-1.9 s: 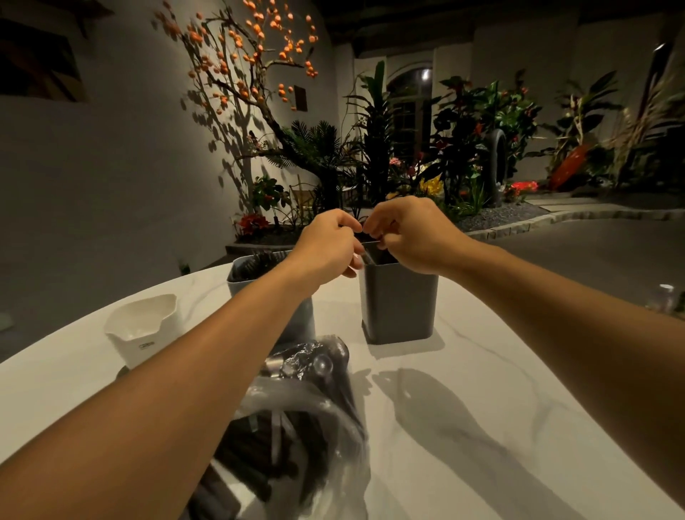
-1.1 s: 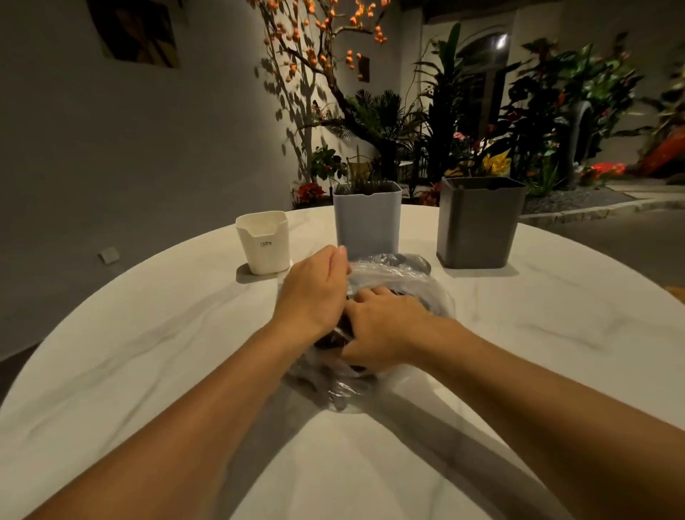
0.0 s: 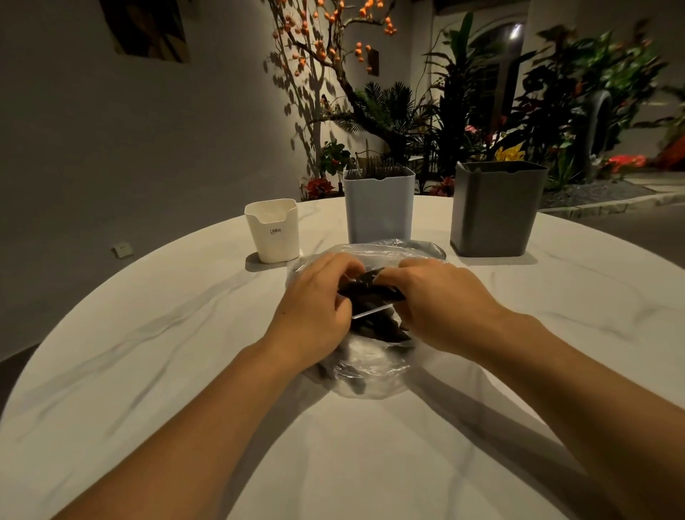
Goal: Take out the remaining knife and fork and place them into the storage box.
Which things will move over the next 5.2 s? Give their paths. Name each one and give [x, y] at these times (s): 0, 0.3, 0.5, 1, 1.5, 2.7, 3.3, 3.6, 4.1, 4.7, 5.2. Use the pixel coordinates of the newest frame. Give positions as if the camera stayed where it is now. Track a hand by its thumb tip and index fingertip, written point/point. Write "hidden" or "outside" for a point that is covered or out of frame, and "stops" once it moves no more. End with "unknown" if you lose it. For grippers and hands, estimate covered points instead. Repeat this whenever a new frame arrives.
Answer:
bunch of black plastic forks: hidden [374, 298] [365, 298] [358, 291] [315, 240] [356, 271] [333, 269] [326, 279] [341, 284] [355, 228] [366, 167]
small clear plastic spoon: hidden hidden hidden hidden hidden hidden [424, 219] [369, 289] [358, 241] [344, 180] [331, 114]
left hand: [343, 298]/[366, 272] [348, 297]/[366, 275] [353, 315]/[374, 278] [356, 285]/[360, 281] [286, 209]/[310, 212] [380, 272]/[365, 270] [347, 251]/[351, 282] [333, 219]/[359, 275] [372, 265]/[374, 266] [352, 190]/[376, 218] [335, 129]/[359, 147]
right hand: [383, 296]/[362, 274] [379, 306]/[376, 281] [385, 294]/[387, 283] [360, 293]/[365, 280] [377, 262]/[360, 275] [374, 266]/[358, 264] [385, 230]/[389, 237] [385, 253]/[382, 256] [376, 235]/[366, 226] [370, 186]/[367, 164] [393, 116]/[380, 92]

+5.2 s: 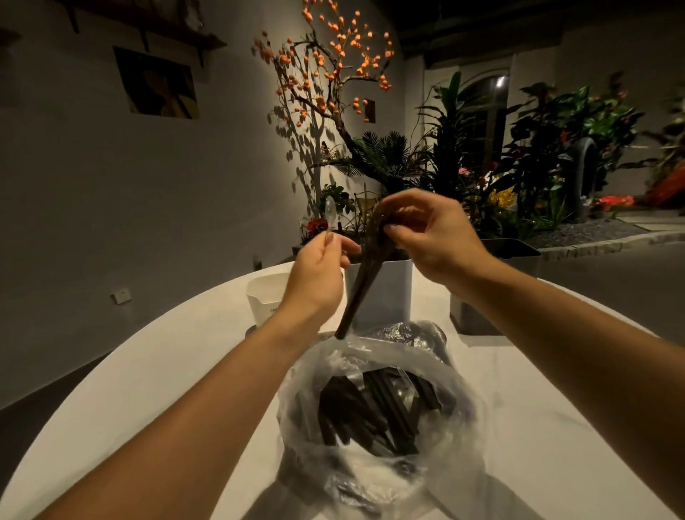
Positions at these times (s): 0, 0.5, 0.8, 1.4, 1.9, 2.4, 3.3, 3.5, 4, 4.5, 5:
bunch of black plastic forks: [364, 273] [384, 195] [368, 248] hidden hidden hidden hidden hidden hidden hidden hidden
small clear plastic spoon: [331, 223] [359, 187] [338, 205] [299, 239] [277, 284] hidden hidden hidden hidden hidden hidden
bunch of black plastic forks: hidden hidden hidden hidden hidden hidden hidden [367, 388] [335, 357] [330, 350] [370, 350]
left hand: [334, 237]/[357, 252] [358, 200]/[379, 208] [336, 225]/[354, 239] [294, 245]/[301, 263] [240, 258]/[256, 261] [249, 254]/[263, 260] [344, 361]/[350, 364] [358, 396]/[373, 368] [340, 348]/[359, 357] [318, 334]/[351, 343] [386, 348]/[390, 348]
right hand: [389, 227]/[377, 207] [395, 164]/[390, 138] [379, 239]/[369, 231] [304, 227]/[308, 213] [275, 267]/[274, 262] [294, 270]/[280, 270] [387, 408]/[391, 383] [374, 406]/[376, 368] [371, 384]/[373, 367] [389, 357]/[388, 351] [395, 337]/[388, 329]

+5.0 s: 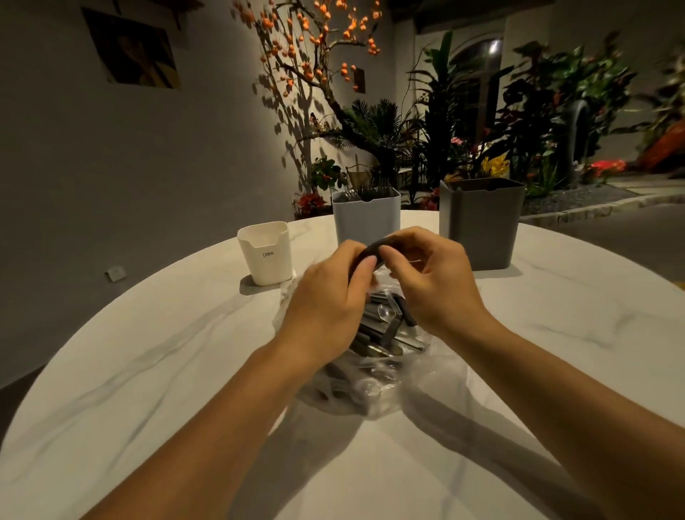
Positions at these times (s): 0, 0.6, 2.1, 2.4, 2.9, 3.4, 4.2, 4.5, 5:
bunch of black plastic forks: [359, 263] [359, 239] [368, 184] hidden hidden hidden hidden hidden hidden
left hand: [373, 257]/[377, 260] [371, 201]/[378, 203] [325, 180]/[338, 170] [334, 212]/[344, 251] [337, 333]/[364, 298] [343, 348]/[360, 332] [349, 338]/[355, 329] [347, 333]/[364, 310] [348, 328]/[360, 318]
right hand: [381, 249]/[375, 241] [377, 192]/[366, 167] [389, 172]/[374, 169] [359, 273]/[368, 285] [369, 336]/[357, 313] [373, 351]/[379, 341] [357, 346]/[365, 328] [370, 357]/[357, 320] [365, 338]/[363, 320]

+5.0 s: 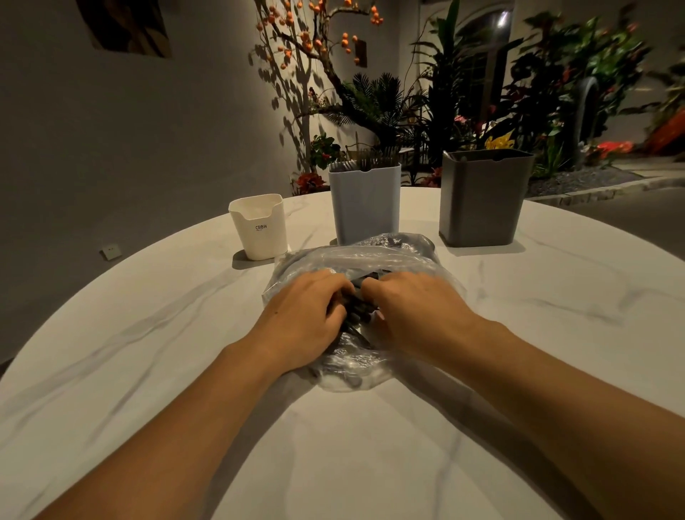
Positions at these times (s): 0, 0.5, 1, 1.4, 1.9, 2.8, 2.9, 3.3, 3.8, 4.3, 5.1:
bunch of black plastic forks: [356, 303] [349, 301] [346, 268] [316, 245] [318, 246] [345, 276] [348, 268] [341, 224] [345, 170] [364, 87] [359, 149]
left hand: [343, 301]/[356, 291] [353, 300]/[357, 287] [359, 269]/[369, 254] [310, 214]/[317, 219] [300, 220]/[318, 229] [360, 279]/[355, 271] [356, 266]/[348, 271] [348, 203]/[347, 247] [347, 141]/[359, 167] [324, 70]/[368, 107] [306, 124]/[334, 157]
right hand: [360, 312]/[359, 293] [347, 309]/[335, 280] [343, 267]/[343, 258] [370, 274]/[352, 249] [342, 302]/[342, 274] [362, 283]/[349, 276] [370, 271]/[365, 261] [359, 194]/[349, 175] [369, 124]/[352, 95] [372, 53]/[369, 18] [376, 146]/[370, 144]

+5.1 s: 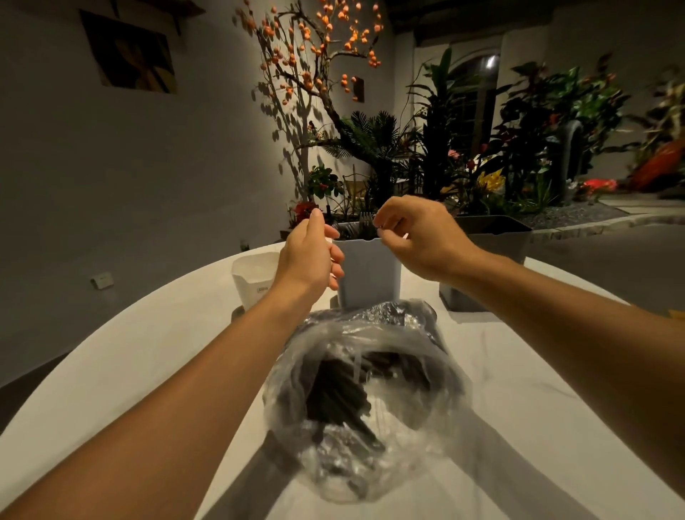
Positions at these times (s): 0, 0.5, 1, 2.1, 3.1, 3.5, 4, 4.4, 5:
clear plastic bag of cutlery: [366, 399] [370, 379] [362, 380] [364, 385] [365, 391] [367, 390] [372, 394] stops
black plastic fork: hidden hidden hidden hidden hidden [392, 395] [394, 394] [421, 333] [384, 361]
pair of clear plastic spoons: hidden hidden hidden [371, 388] hidden hidden [357, 366] [337, 324] [347, 336]
left hand: [313, 209]/[339, 237] [328, 346]/[350, 324] [352, 358]/[359, 328] [327, 408]/[343, 324] [395, 473]/[383, 367] [355, 411]/[360, 383] [344, 366]/[346, 373] [329, 345]/[344, 369] [359, 356]/[371, 382]
right hand: [381, 229]/[375, 225] [413, 362]/[411, 357] [355, 381]/[362, 351] [407, 395]/[375, 380] [386, 403]/[372, 384] [384, 398]/[375, 375] [366, 389]/[371, 363] [437, 306]/[414, 320] [388, 345]/[393, 317]

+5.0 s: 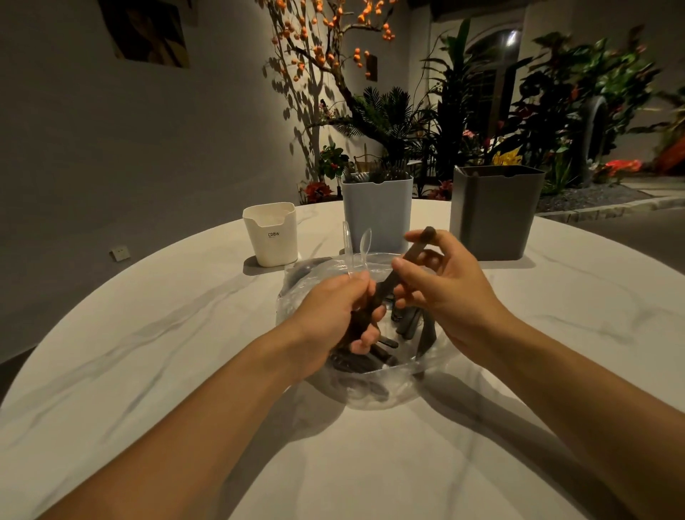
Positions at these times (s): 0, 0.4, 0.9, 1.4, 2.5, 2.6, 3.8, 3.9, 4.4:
black plastic fork: [392, 279] [359, 260] [348, 271] [356, 238] [371, 168] hidden hidden hidden hidden
pair of clear plastic spoons: [356, 257] [263, 228] [318, 200] [336, 168] [338, 124] [334, 136] [257, 176] [257, 175] [243, 181]
left hand: [367, 274]/[378, 298] [300, 237]/[306, 243] [334, 207]/[351, 221] [344, 179]/[370, 197] [342, 135]/[352, 147] [340, 149]/[348, 157] [259, 179]/[271, 173] [258, 176]/[269, 172] [243, 174]/[261, 181]
right hand: [396, 262]/[401, 240] [397, 259]/[404, 261] [356, 300]/[347, 279] [360, 206]/[361, 172] [377, 152]/[370, 141] [371, 170]/[364, 164] [274, 173]/[257, 167] [277, 182]/[254, 168] [266, 197]/[235, 177]

